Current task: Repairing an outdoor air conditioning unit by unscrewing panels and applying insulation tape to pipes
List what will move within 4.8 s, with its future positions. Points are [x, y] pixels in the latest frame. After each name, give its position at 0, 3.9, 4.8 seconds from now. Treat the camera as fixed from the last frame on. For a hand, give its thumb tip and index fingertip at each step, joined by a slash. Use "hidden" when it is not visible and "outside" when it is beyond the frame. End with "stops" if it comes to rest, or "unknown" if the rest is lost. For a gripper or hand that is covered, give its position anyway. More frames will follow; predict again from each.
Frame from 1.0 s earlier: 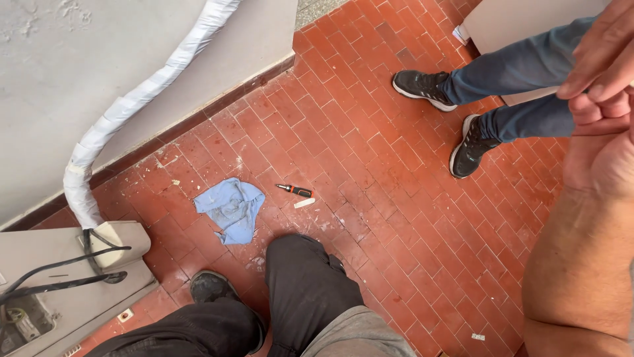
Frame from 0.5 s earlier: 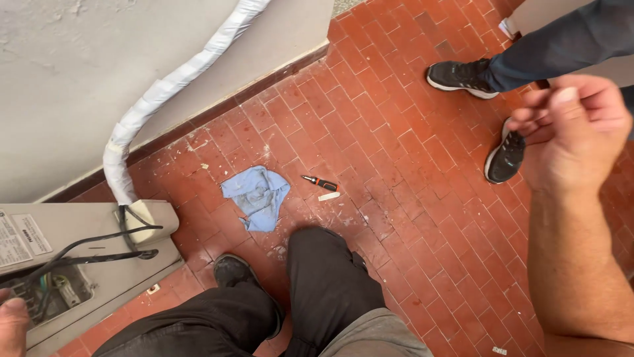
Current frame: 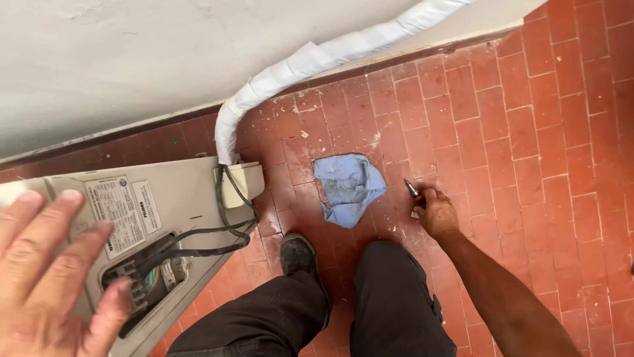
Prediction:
stubby black and orange screwdriver: [416, 194] [276, 138] [262, 147]
left hand: [129, 278]/[114, 225] [272, 158]/[265, 150] [265, 140]/[273, 137]
right hand: [418, 211]/[422, 196] [291, 134]/[290, 134] [272, 140]/[278, 136]

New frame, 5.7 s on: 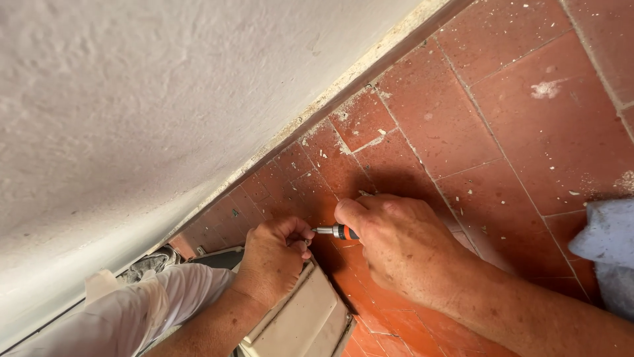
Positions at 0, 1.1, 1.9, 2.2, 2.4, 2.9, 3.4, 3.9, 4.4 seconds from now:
stubby black and orange screwdriver: [340, 232] [338, 238] [339, 235] [336, 236] [336, 237] [335, 243] [330, 251] hidden hidden
left hand: [297, 246]/[312, 243] [303, 245]/[316, 236] [300, 239]/[311, 234] [299, 240]/[313, 237] [302, 243]/[315, 236] [302, 246]/[309, 246] [293, 266]/[306, 261] [296, 257]/[299, 261] [295, 257]/[295, 257]
right hand: [379, 246]/[353, 233] [372, 249]/[353, 243] [368, 242]/[349, 239] [364, 241]/[344, 239] [362, 244]/[344, 240] [355, 251]/[346, 248] [363, 260]/[340, 255] [343, 262]/[331, 256] [337, 264]/[328, 259]

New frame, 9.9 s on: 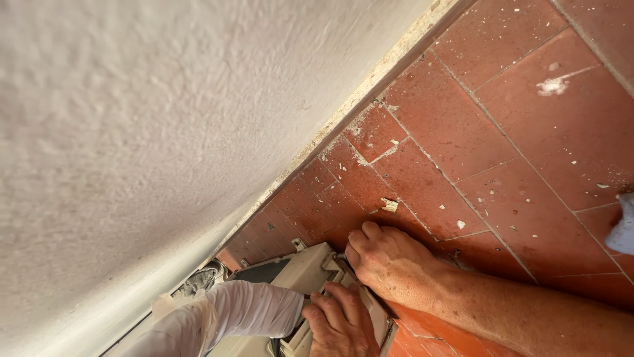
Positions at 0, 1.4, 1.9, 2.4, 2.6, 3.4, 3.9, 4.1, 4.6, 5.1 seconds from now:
left hand: [352, 292]/[342, 285] [557, 147]/[534, 104] [556, 153]/[533, 111] [566, 156]/[543, 113] [571, 160]/[546, 112] [584, 161]/[551, 120] [577, 163]/[549, 118] [576, 163]/[548, 121] [586, 159]/[553, 119] [583, 159]/[550, 117]
right hand: [364, 262]/[361, 257] [122, 194]/[139, 176] [186, 327]/[204, 324] [336, 250]/[365, 252] [342, 249]/[377, 251] [349, 262]/[358, 268] [354, 266]/[371, 261] [348, 260]/[365, 264] [363, 272]/[376, 270] [355, 260]/[361, 270]

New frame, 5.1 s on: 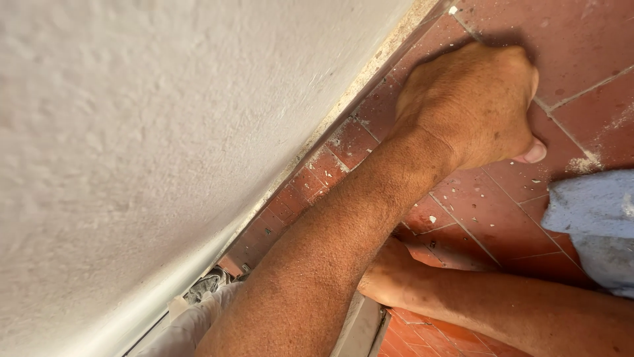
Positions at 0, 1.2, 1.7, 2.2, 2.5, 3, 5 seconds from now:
left hand: [533, 159]/[506, 123] [533, 160]/[506, 126] [532, 160]/[504, 125] [540, 160]/[509, 123] [527, 154]/[496, 123] [531, 141]/[498, 117] unknown
right hand: [351, 259]/[358, 268] [356, 268]/[362, 273] [342, 256]/[365, 252] [349, 259]/[359, 266] [391, 259]/[375, 247] [603, 244]/outside unknown

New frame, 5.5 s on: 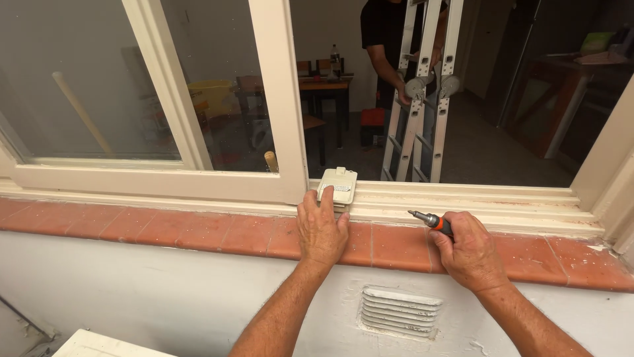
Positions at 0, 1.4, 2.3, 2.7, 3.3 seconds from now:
stubby black and orange screwdriver: [435, 222] outside outside outside outside
beige plastic cover with white label: [337, 186] outside outside outside outside
left hand: [343, 218]/[329, 191] outside outside outside outside
right hand: [429, 229]/[441, 221] outside outside outside outside

